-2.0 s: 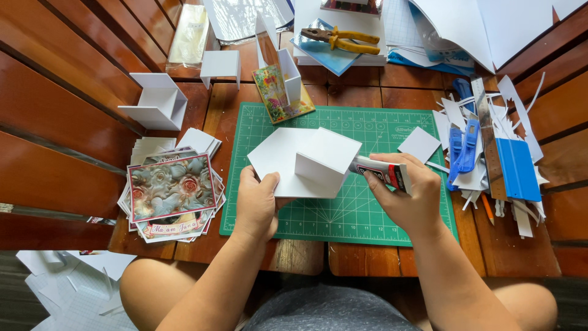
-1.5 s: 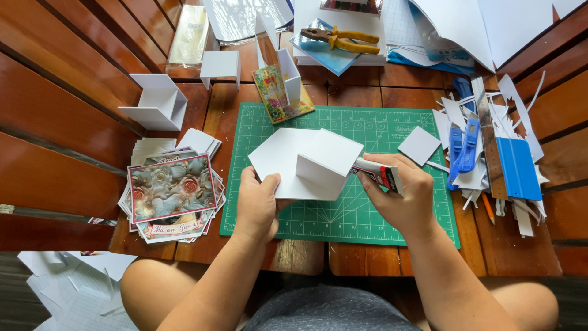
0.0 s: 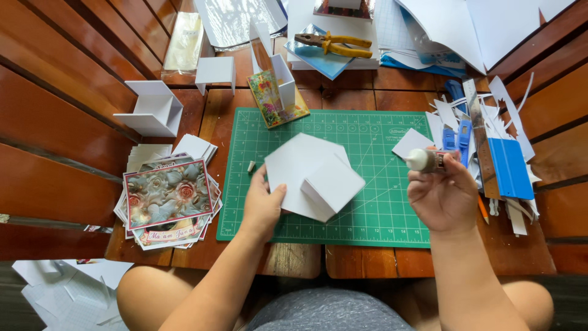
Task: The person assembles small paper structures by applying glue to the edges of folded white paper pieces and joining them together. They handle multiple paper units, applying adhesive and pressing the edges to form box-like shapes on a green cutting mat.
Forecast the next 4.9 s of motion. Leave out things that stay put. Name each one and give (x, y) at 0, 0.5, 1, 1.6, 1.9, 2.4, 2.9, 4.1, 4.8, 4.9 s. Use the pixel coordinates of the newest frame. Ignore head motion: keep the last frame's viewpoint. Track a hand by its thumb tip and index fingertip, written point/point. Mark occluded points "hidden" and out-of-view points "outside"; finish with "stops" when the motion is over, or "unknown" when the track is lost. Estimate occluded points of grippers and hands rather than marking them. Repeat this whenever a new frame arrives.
white paper hexagon with box pocket: (312, 177) (338, 178) stops
B-7000 glue tube: (432, 161) (441, 155) (429, 160) (407, 168) (402, 167) (401, 167) (401, 166) (397, 164) (400, 159) (398, 158)
small white glue cap: (251, 166) hidden hidden (354, 172) (355, 174) (354, 173) (353, 172) (350, 170) (357, 160) (359, 158)
left hand: (283, 184)/(267, 166) (264, 168)/(252, 154) (263, 161)/(261, 155) (351, 173)/(354, 169) (353, 176)/(356, 171) (353, 175)/(356, 171) (350, 175)/(355, 171) (347, 158)/(347, 187) (357, 155)/(350, 172) (358, 156)/(346, 165)
right hand: (446, 157)/(444, 150) (462, 165)/(433, 150) (451, 161)/(439, 165) (415, 168)/(390, 157) (409, 169)/(387, 158) (405, 169)/(384, 157) (405, 168)/(386, 157) (382, 166)/(375, 150) (390, 160)/(381, 148) (393, 155)/(378, 147)

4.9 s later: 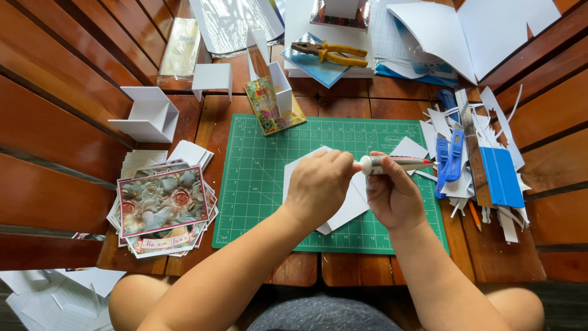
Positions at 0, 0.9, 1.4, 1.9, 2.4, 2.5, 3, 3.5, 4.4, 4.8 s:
white paper hexagon with box pocket: (340, 197) (340, 197) (340, 197) (340, 197) (340, 197) (340, 197) (340, 197) (340, 197) (340, 197) (311, 190)
B-7000 glue tube: (393, 165) (406, 177) (399, 171) (407, 181) (399, 172) (397, 171) (358, 173) (421, 122) (391, 120) (391, 120)
small white glue cap: (356, 165) (355, 184) (357, 175) (357, 188) (357, 176) (356, 175) (324, 177) (409, 103) (390, 105) (390, 105)
left hand: (354, 163)/(342, 172) (353, 181)/(352, 202) (352, 175)/(344, 183) (356, 182)/(350, 198) (353, 171)/(345, 185) (354, 170)/(344, 184) (322, 173)/(321, 189) (296, 201)/(287, 186) (283, 209)/(276, 200) (270, 195)/(268, 189)
right hand: (388, 162)/(373, 153) (378, 193)/(381, 172) (380, 177)/(378, 163) (373, 202)/(386, 182) (376, 178)/(381, 164) (376, 176)/(376, 160) (349, 188)/(348, 154) (416, 137)/(430, 117) (362, 225)/(333, 170) (368, 217)/(334, 184)

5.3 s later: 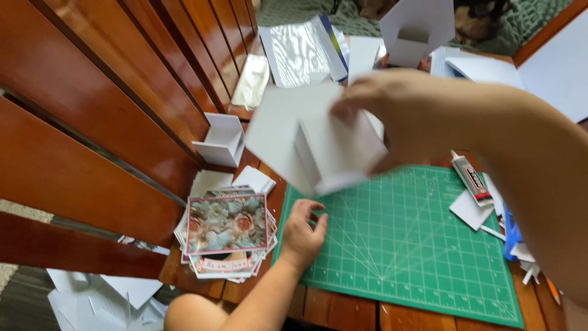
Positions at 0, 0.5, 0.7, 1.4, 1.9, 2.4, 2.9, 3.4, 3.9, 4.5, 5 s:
white paper hexagon with box pocket: (314, 138) (247, 90) (241, 95) (233, 103) stops
hexagonal photo stand with floral base: (331, 132) (331, 132) (331, 132) (336, 128) (335, 128) (321, 123) (261, 66) (263, 72) stops
yellow-handled pliers: (392, 99) (392, 99) (392, 99) (392, 99) (392, 99) (392, 99) (392, 99) (392, 99) (392, 99) (392, 94) (314, 43)
right hand: (376, 177)/(337, 116) (286, 117)/(278, 88) (282, 121)/(272, 93) (329, 113)/(331, 64) (349, 78)/(315, 92) (333, 78)/(327, 76) (271, 12)/(264, 14) (272, 23)/(266, 23) (389, 77)/(393, 66) (395, 107)/(394, 90) (325, 56)/(306, 38)

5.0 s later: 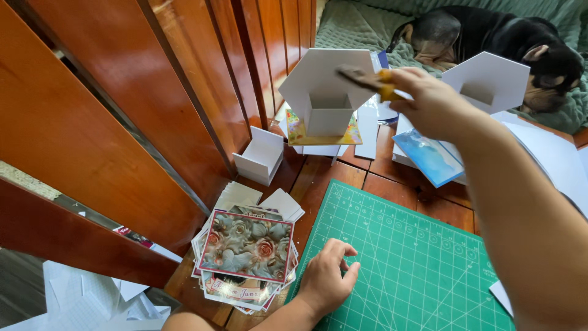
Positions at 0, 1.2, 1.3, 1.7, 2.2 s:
yellow-handled pliers: (386, 86) (319, 102) stops
right hand: (394, 102)/(378, 79) (328, 113)/(319, 90) (329, 119)/(321, 87) (333, 116)/(328, 88) (336, 115)/(337, 83)

